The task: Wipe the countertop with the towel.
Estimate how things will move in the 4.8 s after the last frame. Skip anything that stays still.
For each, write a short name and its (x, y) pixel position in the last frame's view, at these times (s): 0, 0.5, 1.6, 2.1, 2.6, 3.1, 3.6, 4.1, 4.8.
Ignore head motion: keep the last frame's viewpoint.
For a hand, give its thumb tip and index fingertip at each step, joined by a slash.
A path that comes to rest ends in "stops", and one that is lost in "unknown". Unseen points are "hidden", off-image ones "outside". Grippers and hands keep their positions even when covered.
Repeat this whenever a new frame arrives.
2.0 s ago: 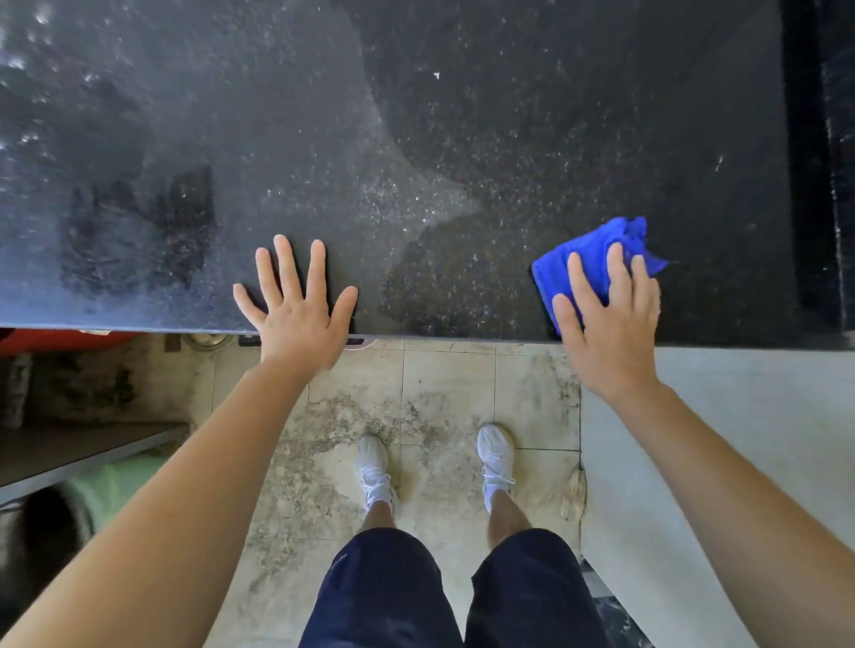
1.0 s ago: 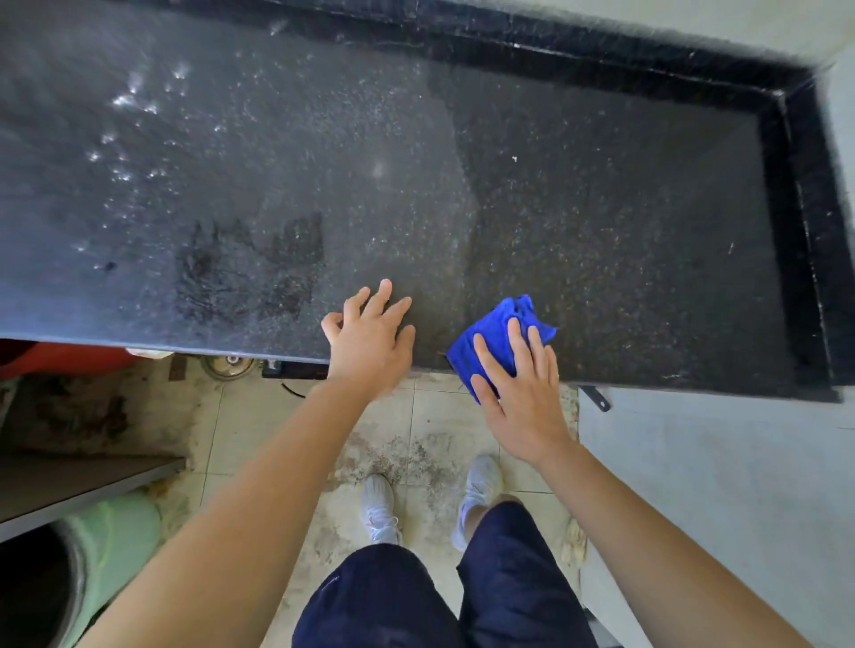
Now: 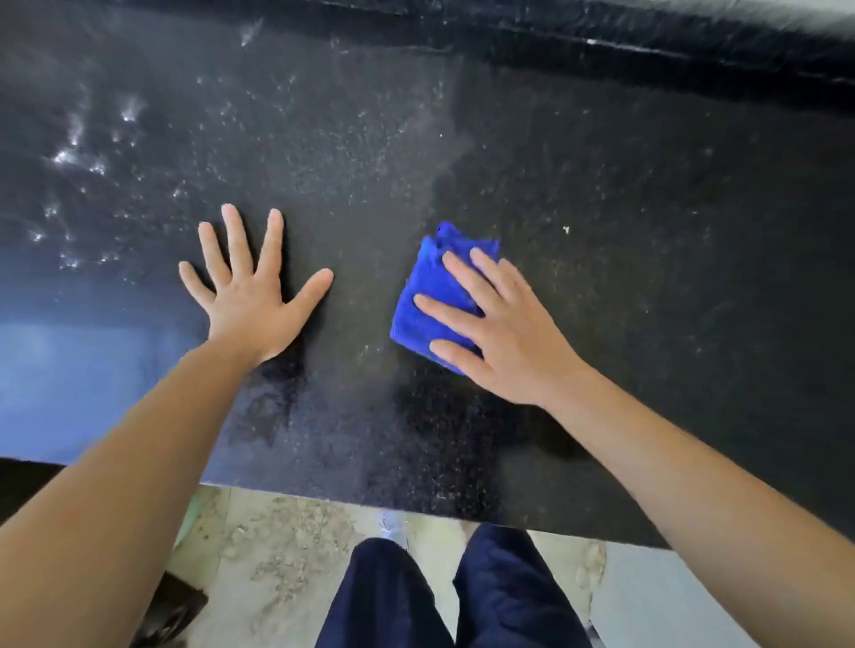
blue towel: (442, 297) (397, 156) (375, 327) (376, 181) (392, 314) (404, 468) (311, 446) (195, 354) (134, 368)
left hand: (328, 275)/(275, 215) (322, 271)/(272, 214) (280, 276)/(267, 232) (240, 399)/(215, 338) (239, 401)/(216, 341) (241, 402)/(217, 341) (175, 410)/(152, 359) (57, 433)/(17, 381) (39, 372)/(11, 317)
right hand: (440, 338)/(426, 296) (394, 200)/(384, 161) (353, 378)/(358, 329) (329, 215)/(356, 168) (370, 355)/(378, 303) (392, 521)/(391, 470) (300, 504)/(290, 453) (183, 413)/(189, 358) (118, 426)/(124, 376)

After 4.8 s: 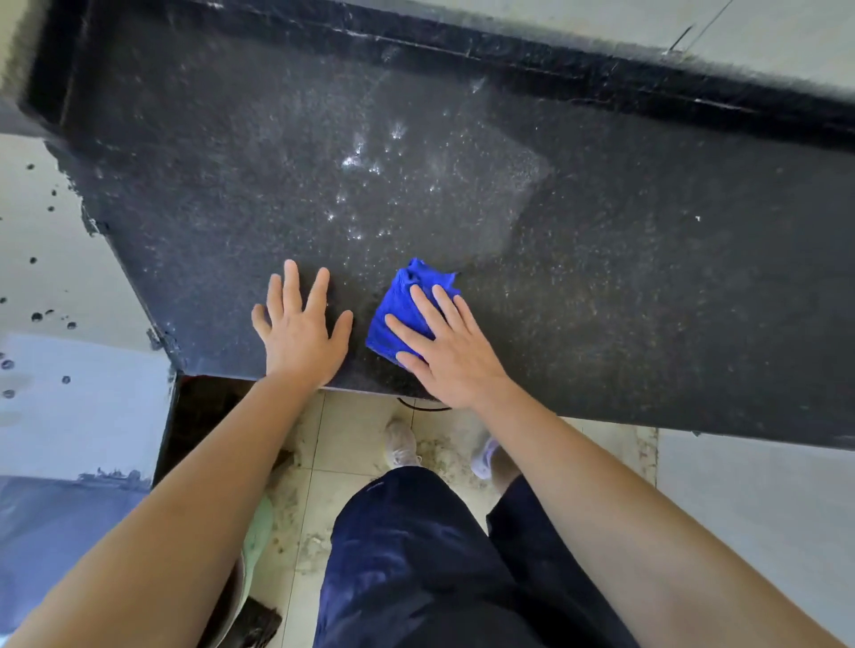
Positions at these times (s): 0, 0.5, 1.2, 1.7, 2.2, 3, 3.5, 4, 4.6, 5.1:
blue towel: (412, 313) (541, 157) (523, 112) (443, 219) (418, 229) (352, 131) (354, 55) (402, 131) (350, 111) (396, 234)
left hand: (345, 314)/(319, 275) (370, 270)/(325, 225) (367, 270)/(321, 223) (368, 272)/(323, 223) (371, 270)/(326, 225) (327, 237)/(280, 183) stops
right hand: (404, 357)/(394, 322) (516, 178)/(529, 149) (498, 133)/(506, 110) (457, 253)/(438, 228) (416, 267)/(406, 239) (350, 166)/(346, 141) (328, 70)/(345, 44) (384, 159)/(391, 136) (344, 139)/(348, 108) (398, 268)/(389, 239)

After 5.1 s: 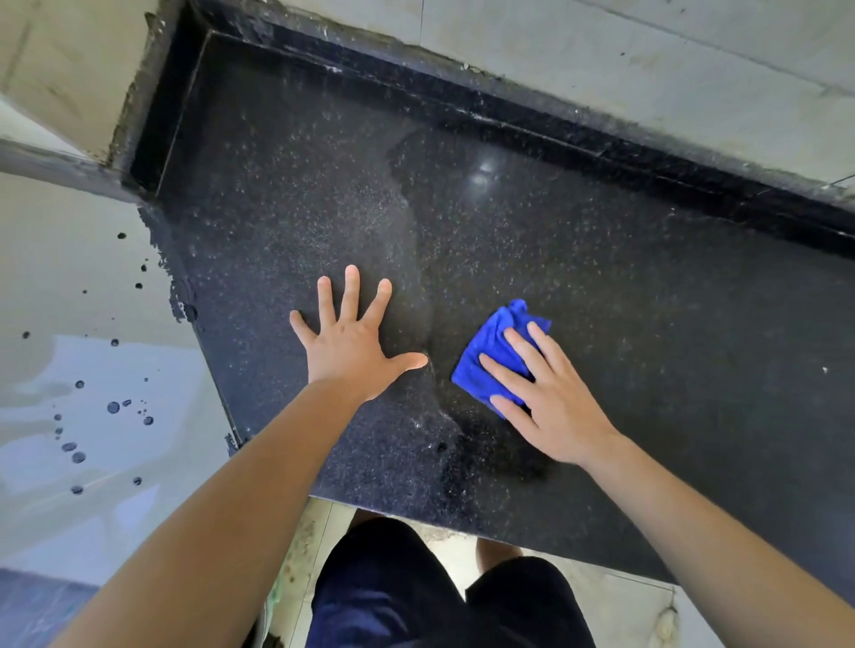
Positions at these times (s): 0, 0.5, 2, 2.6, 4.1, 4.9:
blue towel: (500, 355) (437, 215) (393, 233) (466, 266) (248, 86) (220, 150)
left hand: (428, 353)/(383, 279) (426, 354)/(381, 278) (302, 326)/(269, 284) (301, 328)/(269, 286) (287, 283)/(231, 208) (295, 289)/(234, 207)
right hand: (499, 397)/(489, 357) (428, 255)/(428, 214) (380, 274)/(380, 231) (453, 307)/(453, 267) (249, 112)/(248, 74) (220, 185)/(205, 153)

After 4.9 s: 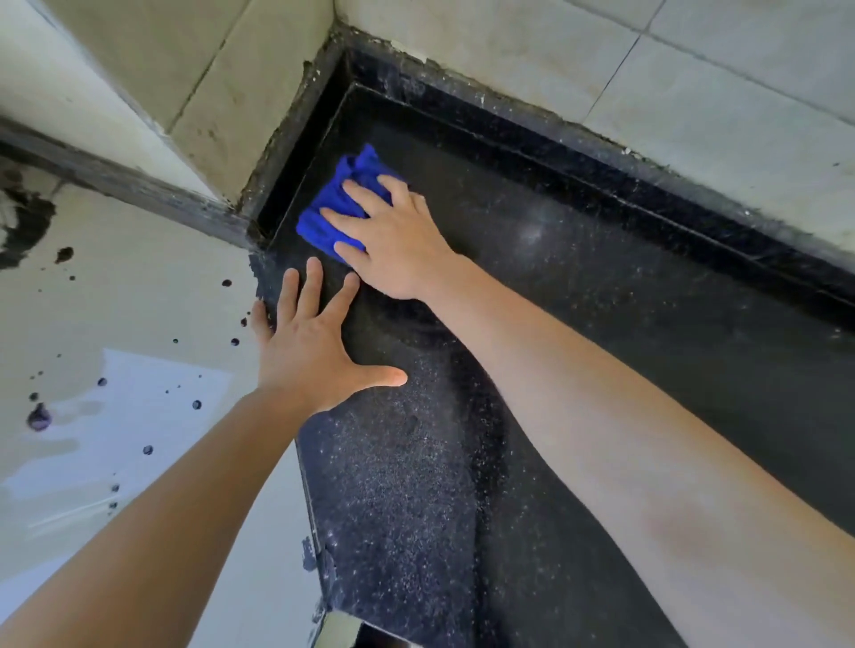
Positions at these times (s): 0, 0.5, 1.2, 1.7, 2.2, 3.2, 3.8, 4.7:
blue towel: (349, 204) (385, 145) (309, 238) (361, 391) (374, 386) (409, 531) (376, 547) outside
left hand: (410, 370)/(353, 267) (298, 430)/(212, 334) (320, 510)/(289, 420) (321, 512)/(291, 420) (319, 511)/(290, 416) (313, 638)/(270, 546) stops
right hand: (342, 242)/(329, 205) (347, 172)/(363, 134) (287, 278)/(293, 230) (352, 445)/(344, 393) (360, 437)/(360, 385) (424, 595)/(395, 542) (383, 614)/(357, 560) outside

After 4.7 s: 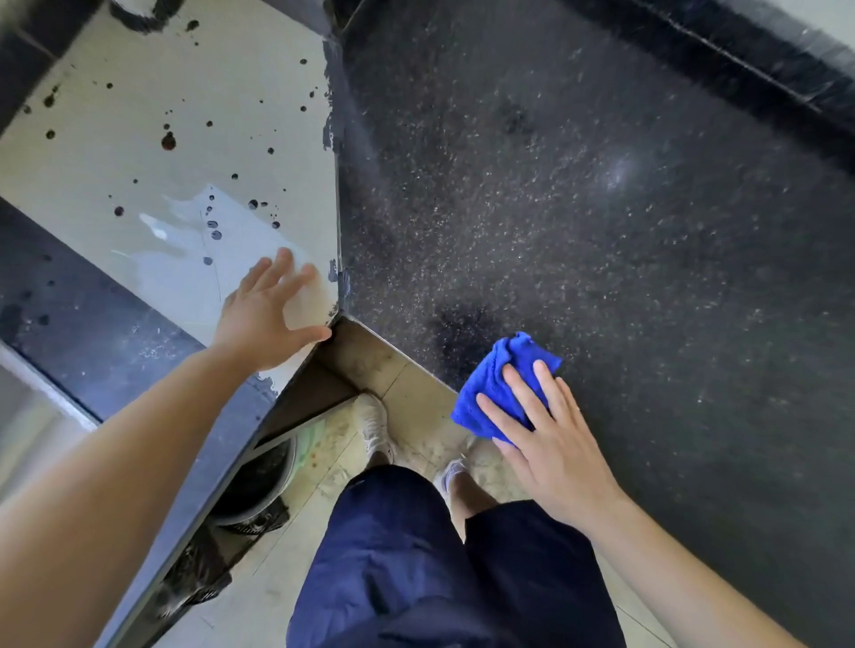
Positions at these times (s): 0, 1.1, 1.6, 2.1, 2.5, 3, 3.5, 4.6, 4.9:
blue towel: (505, 389) (313, 198) (261, 307) (248, 74) (245, 264) (180, 213) (185, 170) (271, 165) (276, 60)
left hand: (327, 329)/(308, 264) (192, 298)/(121, 248) (192, 299)/(129, 253) (193, 296)/(128, 250) (177, 290)/(131, 253) (145, 292)/(124, 258) (147, 291)/(123, 257) (197, 215)/(170, 183) (234, 224)/(207, 184)
right hand: (504, 437)/(488, 393) (297, 236)/(306, 193) (249, 353)/(251, 310) (223, 111)/(238, 71) (252, 310)/(229, 273) (180, 257)/(172, 221) (185, 211)/(177, 174) (270, 210)/(263, 169) (264, 103)/(270, 61)

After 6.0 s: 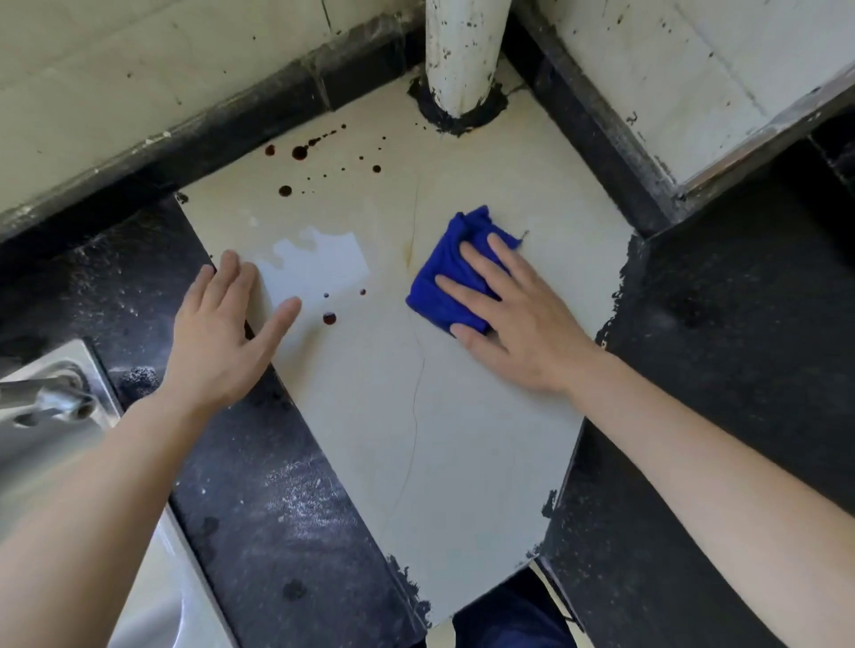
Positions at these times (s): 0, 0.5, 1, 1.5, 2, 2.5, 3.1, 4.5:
blue towel: (462, 270) (374, 189) (494, 180) (338, 289) (367, 337) (322, 164) (341, 175) (307, 157)
left hand: (294, 307)/(246, 267) (279, 303)/(244, 263) (264, 313)/(248, 265) (225, 317)/(228, 266) (241, 297)/(199, 242) stops
right hand: (458, 326)/(446, 275) (352, 229)/(360, 186) (448, 201)/(474, 164) (320, 334)/(316, 287) (368, 389)/(355, 343) (303, 211)/(308, 162) (330, 215)/(330, 168) (283, 189)/(291, 142)

